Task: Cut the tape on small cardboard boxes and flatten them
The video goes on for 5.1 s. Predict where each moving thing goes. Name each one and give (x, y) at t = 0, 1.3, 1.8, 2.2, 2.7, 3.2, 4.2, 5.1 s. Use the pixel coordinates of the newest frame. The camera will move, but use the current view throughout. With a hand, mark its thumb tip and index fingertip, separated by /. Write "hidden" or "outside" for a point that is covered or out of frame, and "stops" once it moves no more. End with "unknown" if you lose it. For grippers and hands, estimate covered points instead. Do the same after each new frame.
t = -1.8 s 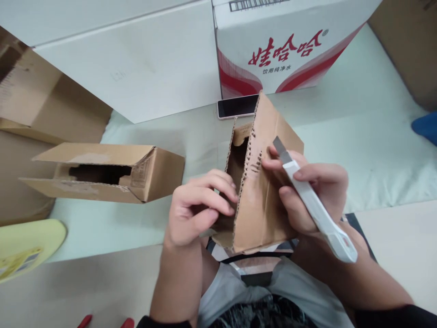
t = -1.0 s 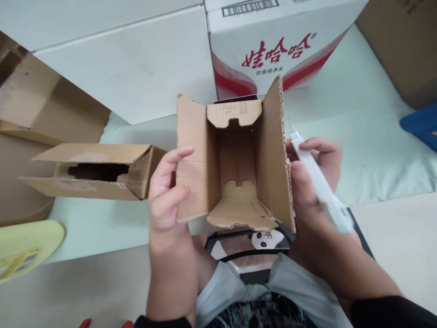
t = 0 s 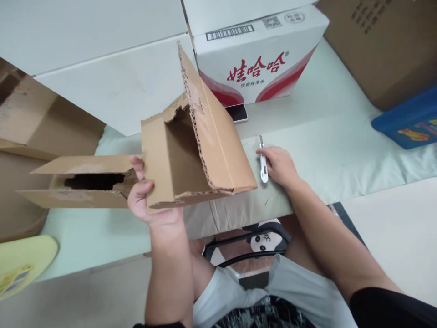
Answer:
small brown cardboard box: (195, 150) (220, 145) (236, 148) (231, 160) (218, 170) (233, 177) (242, 172) (243, 173)
white utility knife: (263, 160) hidden hidden hidden (257, 154) (272, 162) (308, 186) (314, 176)
left hand: (152, 178)/(136, 158) (159, 159)/(193, 154) (208, 179)/(212, 170) (199, 179)/(183, 147) (193, 184)/(207, 163) (211, 189)/(225, 169) (238, 194)/(246, 176) (236, 192)/(245, 175)
right hand: (266, 160)/(255, 153) (264, 162)/(256, 141) (292, 162)/(270, 147) (284, 183)/(253, 170) (249, 167)/(249, 161) (268, 155)/(257, 141) (257, 175)/(262, 174) (264, 169)/(256, 166)

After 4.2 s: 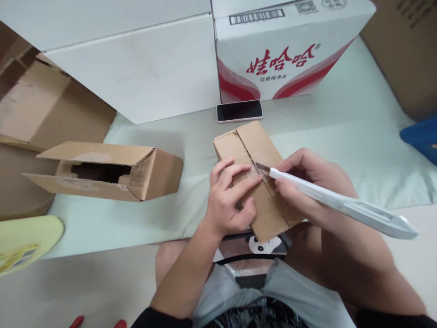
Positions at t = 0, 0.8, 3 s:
small brown cardboard box: (256, 175) (257, 176) (229, 163)
white utility knife: (331, 199) (342, 190) (290, 150)
right hand: (275, 181)/(280, 180) (286, 176)/(276, 172) (296, 194)/(257, 174)

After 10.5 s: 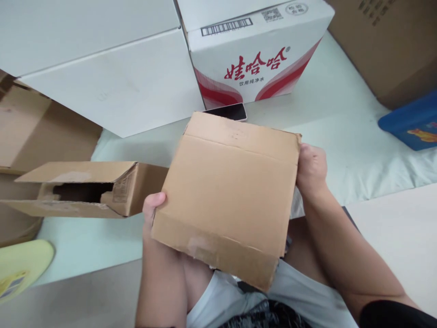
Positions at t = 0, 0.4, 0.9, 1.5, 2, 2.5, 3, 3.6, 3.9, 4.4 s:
small brown cardboard box: (229, 196) (217, 167) (204, 149) (210, 150) (217, 151) (215, 151) (216, 152) (215, 152) (218, 152) (203, 146)
left hand: (166, 192)/(184, 185) (160, 175)/(177, 169) (152, 172)/(164, 163) (161, 173)/(174, 167) (169, 174)/(183, 172) (168, 173)/(181, 163) (171, 169)/(185, 163) (168, 169)/(184, 164) (175, 172)/(189, 169) (154, 178)/(166, 160)
right hand: (299, 141)/(303, 164) (286, 146)/(288, 130) (256, 170)/(256, 145) (250, 170)/(262, 143) (252, 162)/(264, 144) (251, 162)/(263, 144) (247, 165)/(259, 147) (250, 165)/(259, 143) (257, 161)/(268, 141) (267, 162)/(264, 149)

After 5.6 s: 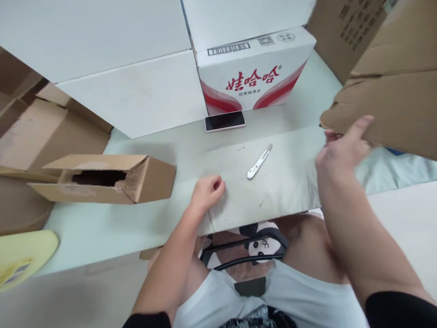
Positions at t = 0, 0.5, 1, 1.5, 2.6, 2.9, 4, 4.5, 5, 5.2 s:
small brown cardboard box: (393, 91) (324, 53) (309, 76) stops
narrow brown cardboard box: (111, 179) (111, 179) (111, 179) (104, 189) (214, 172) (222, 164) (205, 156) (209, 157) (219, 167) (213, 167)
left hand: (223, 184)/(219, 191) (225, 188)/(223, 194) (221, 200)/(224, 201) (202, 206)/(195, 215) (168, 192)/(173, 164) (180, 186)/(183, 169) (155, 172)/(160, 163) (184, 167)/(193, 172) (187, 171)/(184, 176) (159, 178)/(165, 163)
right hand: (364, 117)/(366, 118) (323, 82)/(327, 71) (265, 90)/(259, 88) (119, 204)/(96, 182) (238, 183)/(236, 174) (247, 169)/(255, 146) (248, 158)/(243, 143) (249, 178)/(234, 147) (253, 179)/(230, 156) (235, 189)/(220, 168)

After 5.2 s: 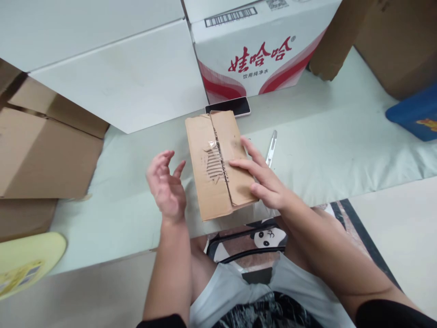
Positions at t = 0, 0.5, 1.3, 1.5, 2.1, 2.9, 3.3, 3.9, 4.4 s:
narrow brown cardboard box: (218, 164) (203, 167) (245, 176) stops
white utility knife: (271, 149) (270, 153) (308, 164) (302, 162) (306, 164) (297, 174) (295, 180) (287, 188) (288, 190)
left hand: (160, 179)/(165, 162) (191, 184)/(205, 175) (254, 217)/(260, 186) (250, 217)/(256, 189) (238, 217)/(243, 179) (245, 197)/(249, 171) (241, 194)/(245, 169) stops
right hand: (246, 189)/(227, 165) (266, 155)/(272, 145) (292, 148)/(274, 144) (286, 143)/(269, 152) (271, 154)/(266, 161) (260, 166)/(255, 162) (261, 172)/(254, 167) (251, 176)/(249, 174) (255, 177)/(254, 172)

